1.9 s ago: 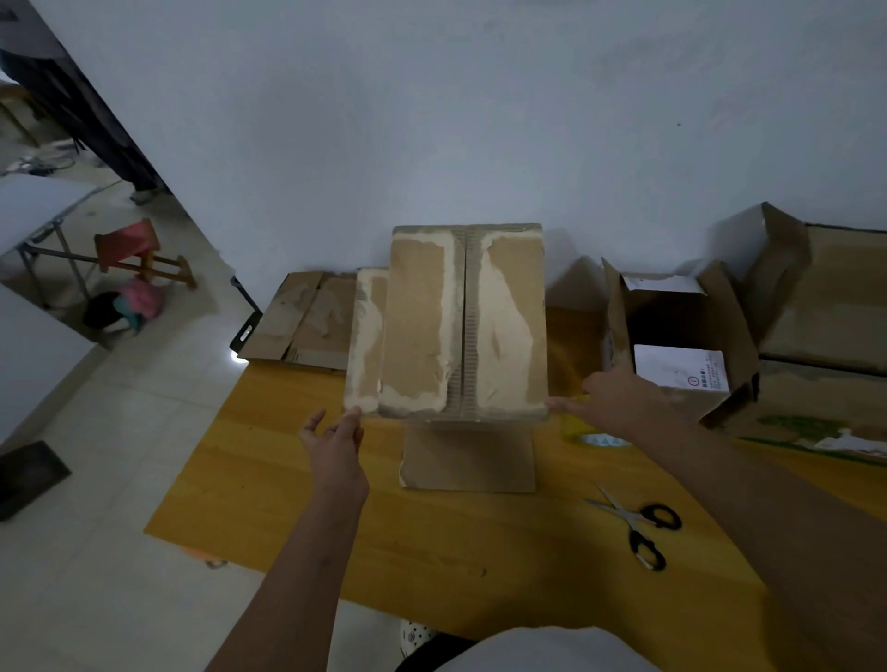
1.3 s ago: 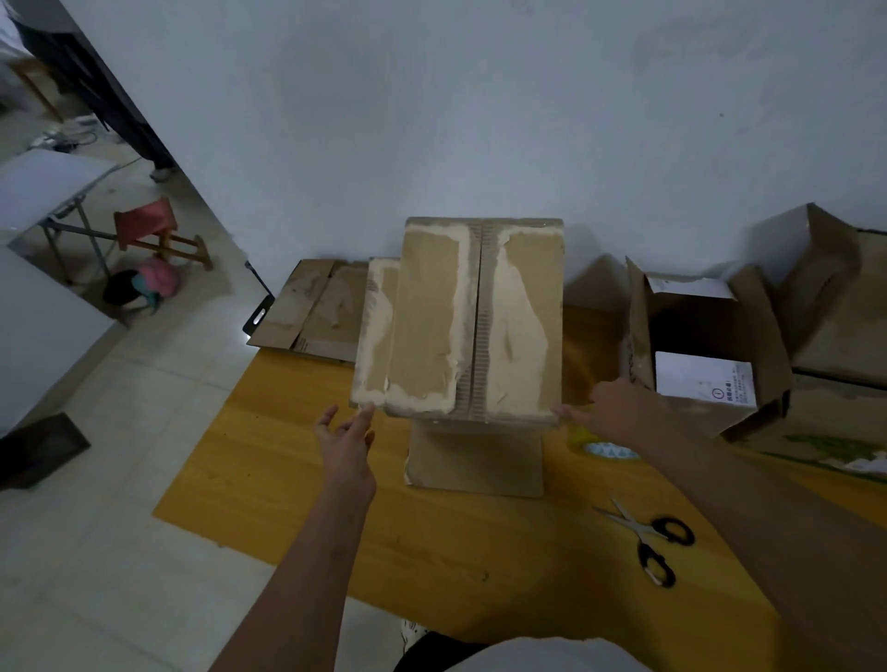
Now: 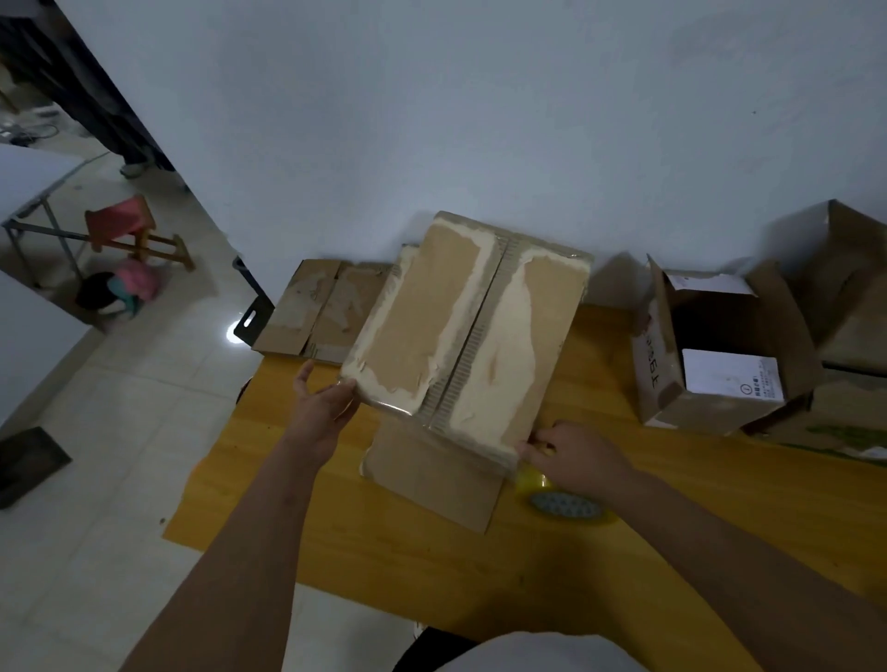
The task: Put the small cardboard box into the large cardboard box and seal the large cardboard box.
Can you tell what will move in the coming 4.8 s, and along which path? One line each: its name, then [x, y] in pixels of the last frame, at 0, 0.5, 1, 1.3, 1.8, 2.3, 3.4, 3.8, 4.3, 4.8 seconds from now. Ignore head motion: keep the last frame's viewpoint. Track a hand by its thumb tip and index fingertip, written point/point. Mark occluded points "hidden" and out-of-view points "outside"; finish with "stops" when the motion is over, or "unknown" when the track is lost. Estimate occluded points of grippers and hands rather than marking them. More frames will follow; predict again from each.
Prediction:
large cardboard box with torn surface: [464, 346] [462, 341] [461, 344] [468, 338] [483, 340] [484, 337] [480, 324] [482, 327] [481, 327] [485, 338]
yellow tape roll: [564, 496] [549, 480] [540, 485] [547, 480] [557, 480] [557, 480] [556, 477] [563, 483] [568, 498] [573, 503]
black-handled scissors: [689, 533] [689, 533] [689, 533] [685, 534] [680, 534] [685, 501] [518, 415] [515, 416] [512, 416] [589, 439]
left hand: [355, 387]/[319, 362] [359, 377]/[334, 360] [375, 394]/[368, 372] [478, 451]/[490, 426] [495, 444]/[489, 435] [496, 445]/[488, 437] [558, 471]/[515, 465] [560, 472]/[514, 468] [562, 490]/[541, 476] [555, 487]/[543, 481]
right hand: [517, 440]/[538, 458] [509, 429]/[528, 448] [511, 429]/[537, 465] [527, 422]/[525, 431] [679, 543]/[677, 512] [684, 511]/[677, 496] [528, 427]/[507, 395] [529, 425]/[507, 396] [522, 421]/[497, 395] [604, 456]/[574, 434]

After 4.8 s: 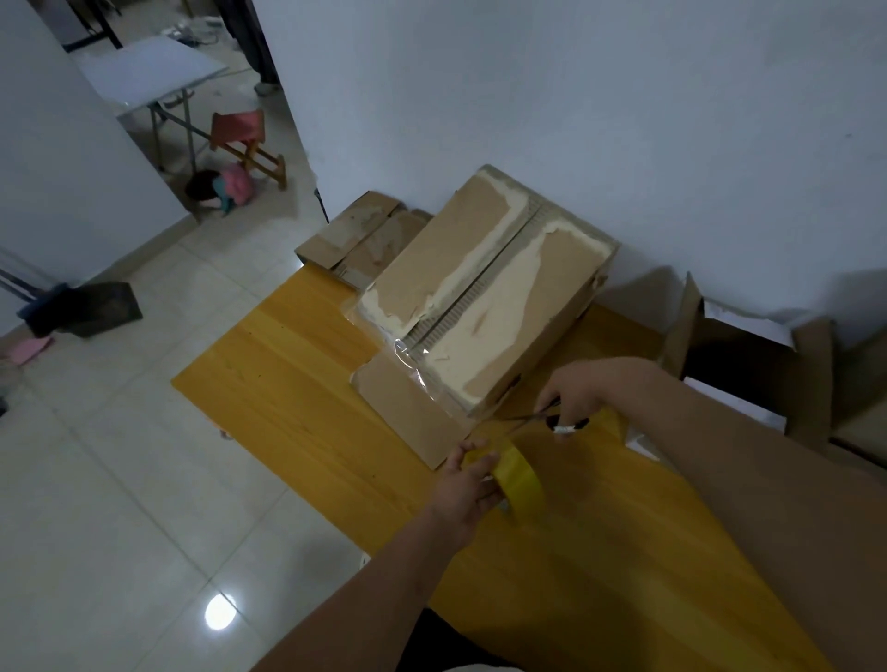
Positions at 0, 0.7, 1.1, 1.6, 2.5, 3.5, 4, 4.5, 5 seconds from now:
yellow tape roll: [513, 479] [513, 477] [514, 479] [513, 485] [558, 550] [541, 515] [531, 506] [521, 497] [521, 497]
black-handled scissors: [541, 417] [518, 416] [521, 418] [525, 423] [644, 556] [646, 579] stops
left hand: [500, 457]/[493, 450] [502, 452]/[493, 446] [503, 455]/[491, 449] [503, 455]/[492, 454] [545, 487]/[547, 498] [483, 501]/[469, 468] [525, 433]/[516, 443] [420, 283]/[434, 270] [433, 375]/[470, 345]
right hand: [554, 442]/[538, 417] [542, 409]/[519, 413] [546, 413]/[527, 419] [550, 417]/[531, 424] [645, 572]/[669, 568] [556, 510]/[559, 511] [508, 427]/[500, 428] [479, 431]/[472, 426] [486, 434]/[490, 428]

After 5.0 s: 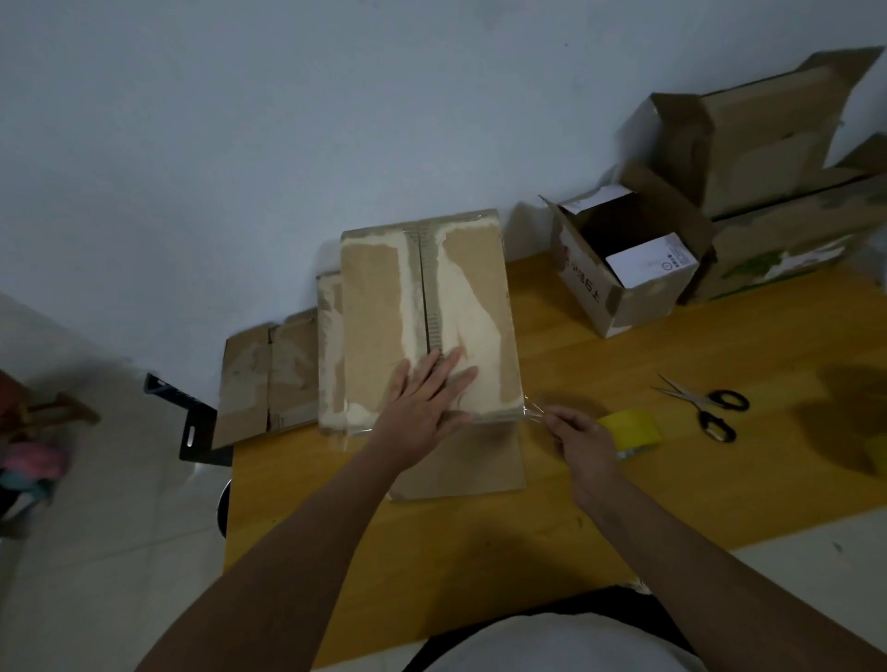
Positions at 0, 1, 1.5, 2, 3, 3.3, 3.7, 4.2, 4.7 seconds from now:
large cardboard box with torn surface: [427, 339] [432, 318] [428, 318] [429, 320] [428, 314] [433, 320] [427, 323] stops
left hand: [468, 416]/[469, 369] [516, 388]/[505, 335] [511, 375]/[499, 327] [510, 374]/[497, 329] [466, 342]/[461, 319] [321, 377]/[336, 384] [325, 419]/[363, 424] [350, 393]/[354, 398] [359, 384]/[366, 386]
right hand: [545, 417]/[546, 409] [565, 367]/[558, 376] [536, 343]/[533, 350] [525, 348]/[527, 347] [504, 363]/[507, 353] [503, 362]/[502, 354] [400, 399]/[410, 381] [378, 390]/[402, 379] [383, 386]/[398, 373]

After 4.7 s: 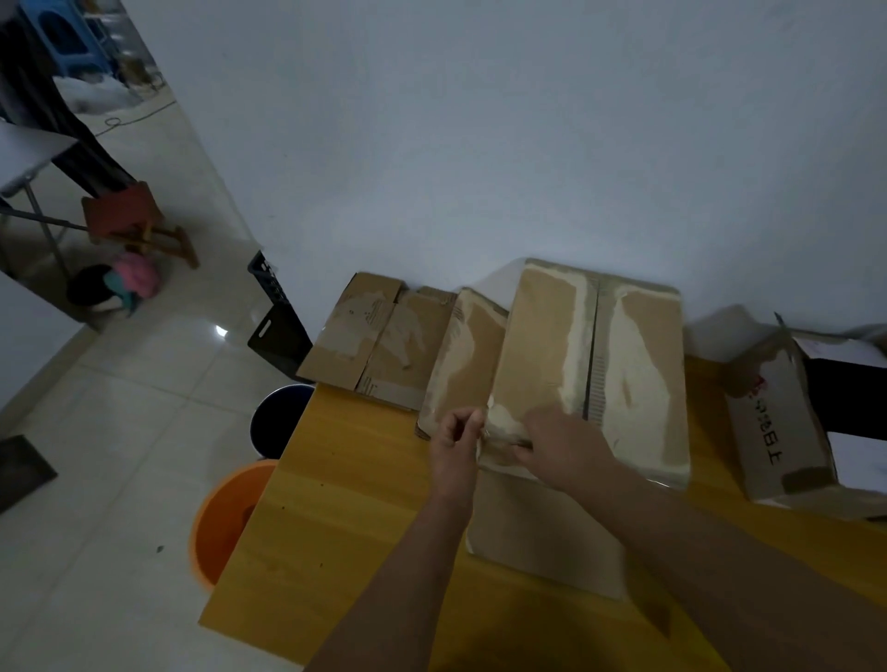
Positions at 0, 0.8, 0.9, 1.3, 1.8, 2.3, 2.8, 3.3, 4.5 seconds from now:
large cardboard box with torn surface: [579, 385] [579, 389] [581, 387] [576, 386] [582, 413] [617, 392] [605, 354] [595, 404] [651, 418]
left hand: [480, 416]/[486, 420] [520, 400]/[499, 377] [528, 413]/[498, 376] [520, 407]/[488, 389] [512, 479]/[488, 423] [529, 418]/[516, 387] [561, 399]/[547, 354] [550, 509]/[477, 407] [601, 377]/[580, 383]
right hand: [505, 435]/[524, 425] [510, 437]/[517, 411] [517, 438]/[524, 417] [558, 435]/[560, 433] [754, 362]/[799, 338] outside/[886, 316] [865, 426]/[759, 429] [764, 346]/[754, 345] [860, 441]/[825, 437]

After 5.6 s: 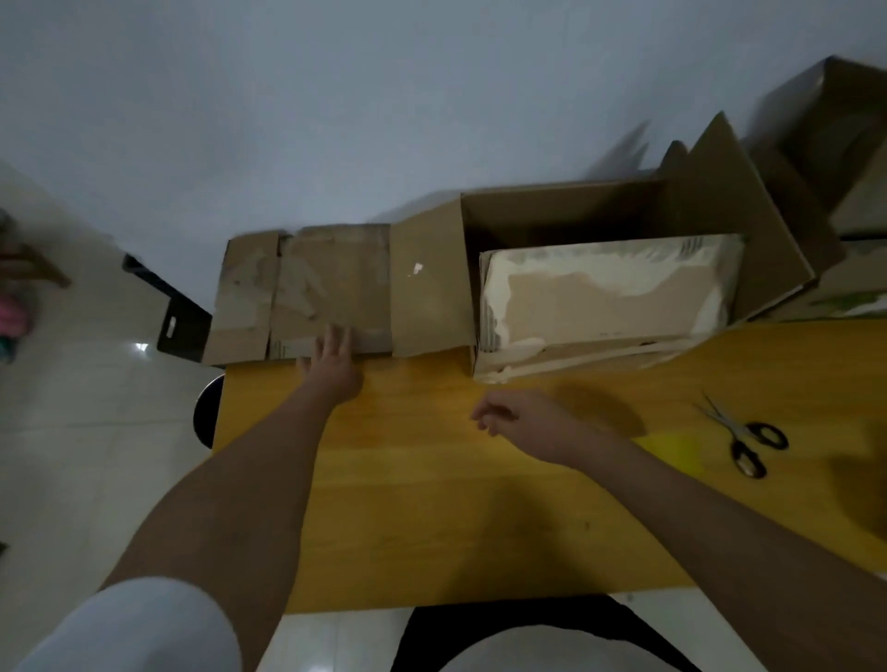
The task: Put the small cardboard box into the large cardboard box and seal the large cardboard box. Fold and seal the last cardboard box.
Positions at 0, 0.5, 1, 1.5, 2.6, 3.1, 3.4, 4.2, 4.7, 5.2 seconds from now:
small plain brown cardboard box: [302, 295] [341, 384] [392, 434] [404, 479] [431, 489] [468, 549] [549, 592] [667, 575] [598, 541] [549, 510]
left hand: [356, 371]/[346, 332] [423, 463]/[401, 414] [401, 496]/[374, 449] [442, 535]/[402, 472] [462, 508]/[421, 451] [451, 458]/[440, 443] [447, 424]/[421, 448] [493, 385]/[487, 398] [484, 382]/[476, 390] [462, 384]/[453, 390]
right hand: [486, 411]/[472, 418] [492, 434]/[481, 445] [499, 454]/[509, 418] [504, 457]/[514, 434] [522, 470]/[518, 446] [518, 430]/[520, 426] [553, 416]/[561, 393] [633, 428]/[649, 433] [621, 467]/[624, 473] [591, 496]/[579, 449]

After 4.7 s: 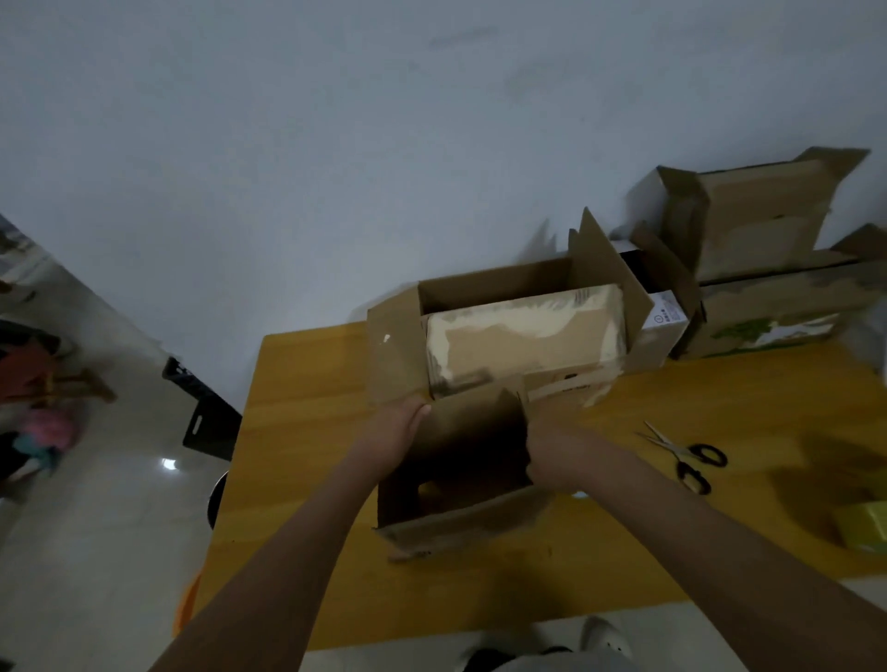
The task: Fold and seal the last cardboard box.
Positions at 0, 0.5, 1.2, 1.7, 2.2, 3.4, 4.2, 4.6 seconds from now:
yellow tape roll: [599, 471] [599, 471] [599, 471] [599, 471] [599, 471] [599, 471] [578, 474] [596, 470]
small plain brown cardboard box: [462, 468] [445, 472] [454, 472] [461, 471] [463, 475] [460, 485] [451, 484] [453, 484]
left hand: [426, 406]/[425, 418] [413, 414]/[409, 422] [430, 414]/[429, 415] [397, 464]/[416, 484] [410, 498]/[401, 467] [413, 496]/[400, 454] [499, 511]/[476, 441] [505, 484]/[494, 440]
right hand: [535, 463]/[538, 468] [521, 497]/[512, 461] [511, 501]/[495, 439] [500, 501]/[501, 415] [496, 466]/[505, 420] [496, 513]/[502, 438] [549, 464]/[558, 447] [560, 458]/[576, 445]

